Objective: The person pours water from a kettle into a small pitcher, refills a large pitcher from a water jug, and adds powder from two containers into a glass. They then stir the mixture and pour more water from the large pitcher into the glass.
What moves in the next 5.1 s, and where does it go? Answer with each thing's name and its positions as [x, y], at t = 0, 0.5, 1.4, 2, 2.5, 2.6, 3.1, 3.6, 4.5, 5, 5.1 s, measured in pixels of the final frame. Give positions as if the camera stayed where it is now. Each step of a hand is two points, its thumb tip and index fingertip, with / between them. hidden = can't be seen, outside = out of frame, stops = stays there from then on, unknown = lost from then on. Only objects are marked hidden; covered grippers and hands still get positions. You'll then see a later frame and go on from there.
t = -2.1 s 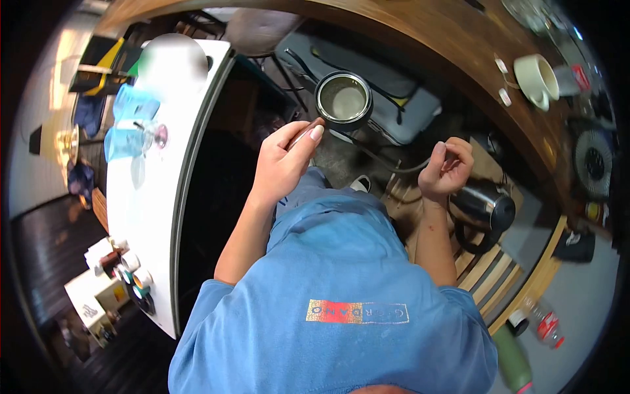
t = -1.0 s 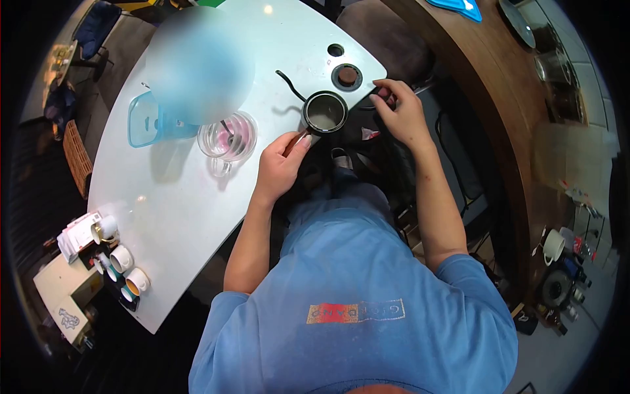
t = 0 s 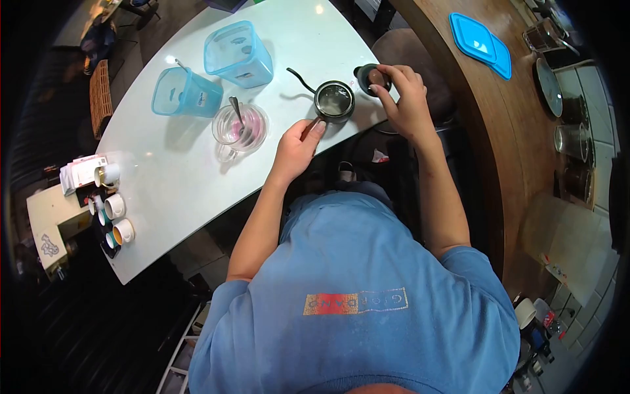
round black lid with wooden knob: [373, 79] [335, 95] stops
large translucent pitcher with flower print: [566, 246] [566, 246] [566, 246] [566, 246] [563, 249] [562, 250] [559, 258] [566, 277] [564, 283] [562, 312] [561, 314]
left hand: [321, 123]/[322, 130] [273, 140]/[277, 137] [310, 154]/[323, 150] [415, 186]/[420, 187] [462, 220]/[459, 218] [460, 220]/[457, 220] [466, 219]/[463, 218] [459, 221]/[456, 219] [560, 292]/[562, 268] [574, 319]/[567, 310] [574, 320]/[564, 312]
right hand: [376, 87]/[379, 67] [334, 104]/[336, 84] [513, 205]/[521, 203] [567, 291]/[571, 293] [574, 275]/[575, 261] [573, 276]/[574, 263] [562, 291]/[564, 282] [559, 321]/[553, 301] [541, 296]/[550, 287] [530, 300]/[535, 291] [531, 296]/[536, 287]

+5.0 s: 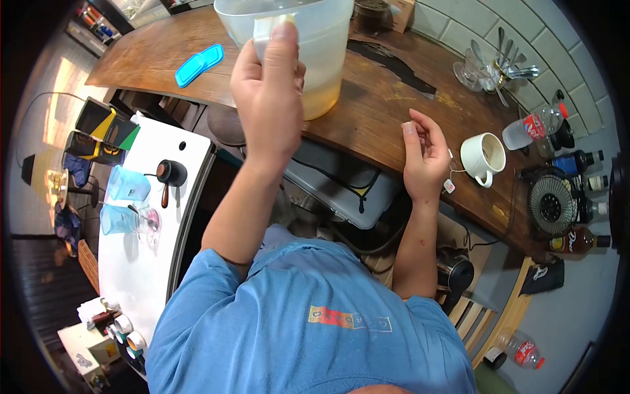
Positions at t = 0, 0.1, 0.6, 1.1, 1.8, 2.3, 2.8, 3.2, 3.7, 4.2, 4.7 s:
large translucent pitcher with flower print: [307, 54] [296, 58] [197, 164] [185, 339] [224, 354] [251, 351] [256, 342] [265, 334] [276, 331] [282, 327] [284, 327]
large blue water jug: hidden hidden hidden hidden hidden [198, 280] [215, 309] [227, 311] [233, 305] [235, 298] [235, 298]
left hand: [280, 25]/[299, 44] [266, 27]/[278, 53] [133, 233]/[144, 223] [193, 366]/[202, 366] [234, 368]/[238, 368] [256, 363]/[263, 363] [262, 344]/[265, 343] [268, 333]/[272, 332] [274, 329]/[281, 329] [277, 323]/[285, 323] [277, 323]/[284, 322]
right hand: [407, 125]/[411, 113] [400, 121]/[401, 109] [295, 116]/[266, 81] [179, 326]/[161, 294] [197, 282]/[195, 271] [183, 277]/[179, 271] [220, 313]/[215, 320] [247, 322]/[244, 329] [262, 319]/[261, 321] [270, 314]/[270, 315] [270, 314]/[269, 314]

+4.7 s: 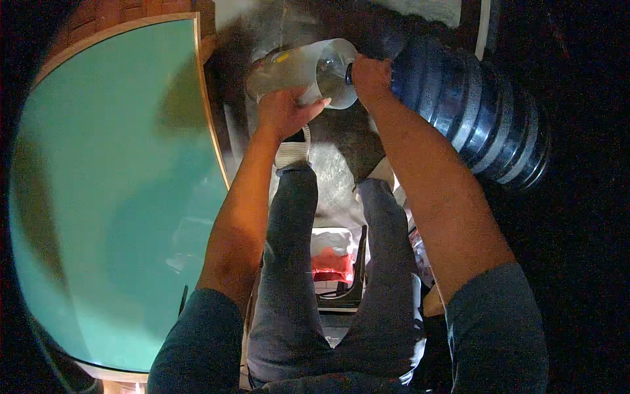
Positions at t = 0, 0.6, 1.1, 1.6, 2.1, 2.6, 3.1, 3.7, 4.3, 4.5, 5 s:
large translucent pitcher with flower print: [303, 76] [301, 79] [333, 91] [429, 121] [540, 265] hidden hidden hidden hidden hidden outside
large blue water jug: [465, 110] [466, 110] [477, 126] [533, 193] [534, 216] [535, 232] hidden hidden hidden hidden hidden
left hand: [329, 100]/[310, 92] [323, 102]/[306, 96] [319, 114]/[298, 120] [375, 156]/[359, 154] [390, 380]/[396, 361] unknown
right hand: [361, 66]/[363, 63] [359, 64]/[362, 61] [395, 98]/[397, 77] [527, 186]/[557, 173] [552, 237]/[564, 236] [572, 269]/[566, 273] unknown

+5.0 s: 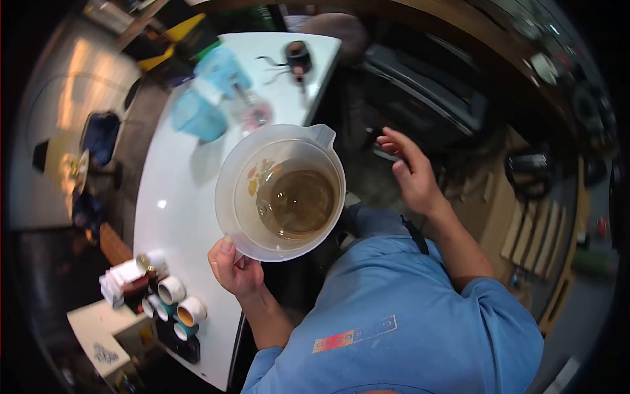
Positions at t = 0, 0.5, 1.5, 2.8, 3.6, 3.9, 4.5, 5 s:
large translucent pitcher with flower print: [282, 193] [472, 146] [548, 123] [556, 141] [555, 139] [551, 136] stops
steel electric kettle with black hinged lid: [531, 169] [531, 169] [544, 161] [551, 168] stops
left hand: [219, 240]/[233, 254] [434, 132]/[435, 156] [535, 95]/[529, 104] [559, 122]/[552, 121] [568, 131]/[552, 120] stops
right hand: [393, 161]/[388, 128] [543, 184]/[560, 173] [547, 181]/[559, 162] [531, 196]/[537, 197] [539, 192]/[540, 190] stops

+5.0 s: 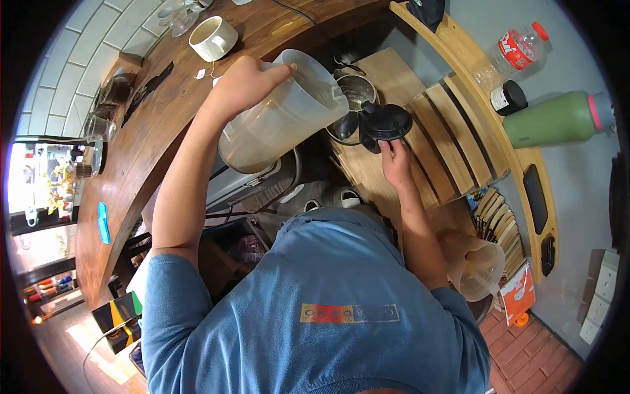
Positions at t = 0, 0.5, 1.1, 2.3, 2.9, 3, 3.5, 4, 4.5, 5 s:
left hand: [292, 65]/[272, 81] [297, 66]/[272, 80] [298, 62]/[270, 75] [294, 60]/[269, 73] [294, 59]/[265, 71] [293, 59]/[265, 71] [293, 57]/[263, 70] [293, 57]/[263, 68] [300, 57]/[267, 65] [303, 56]/[268, 64]

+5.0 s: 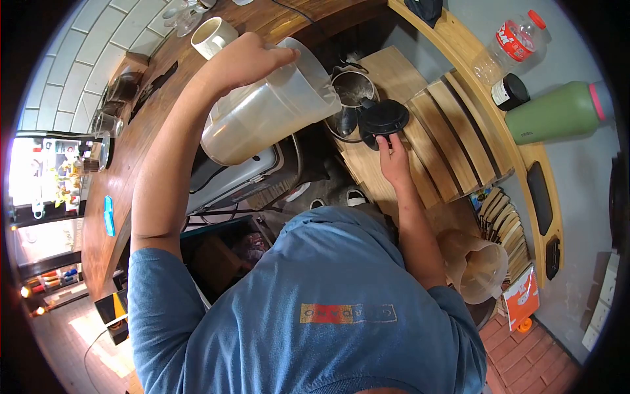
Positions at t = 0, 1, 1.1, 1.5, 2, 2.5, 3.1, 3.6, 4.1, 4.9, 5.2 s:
large translucent pitcher with flower print: [270, 104] [270, 105] [272, 103] [249, 106] [130, 138] [117, 127] [120, 111] stops
left hand: [295, 52]/[264, 61] [293, 50]/[263, 65] [280, 49]/[258, 67] [187, 74]/[182, 102] [51, 171]/[65, 192] [62, 150]/[73, 159] [70, 131]/[81, 142] stops
right hand: [379, 135]/[380, 130] [379, 135]/[381, 128] [379, 135]/[379, 129] [377, 137]/[408, 114] [354, 100]/[387, 71] [338, 96]/[355, 68] [367, 121]/[354, 73] [372, 126]/[353, 80] [370, 126]/[349, 81] [380, 119]/[395, 99] [382, 103]/[395, 90]

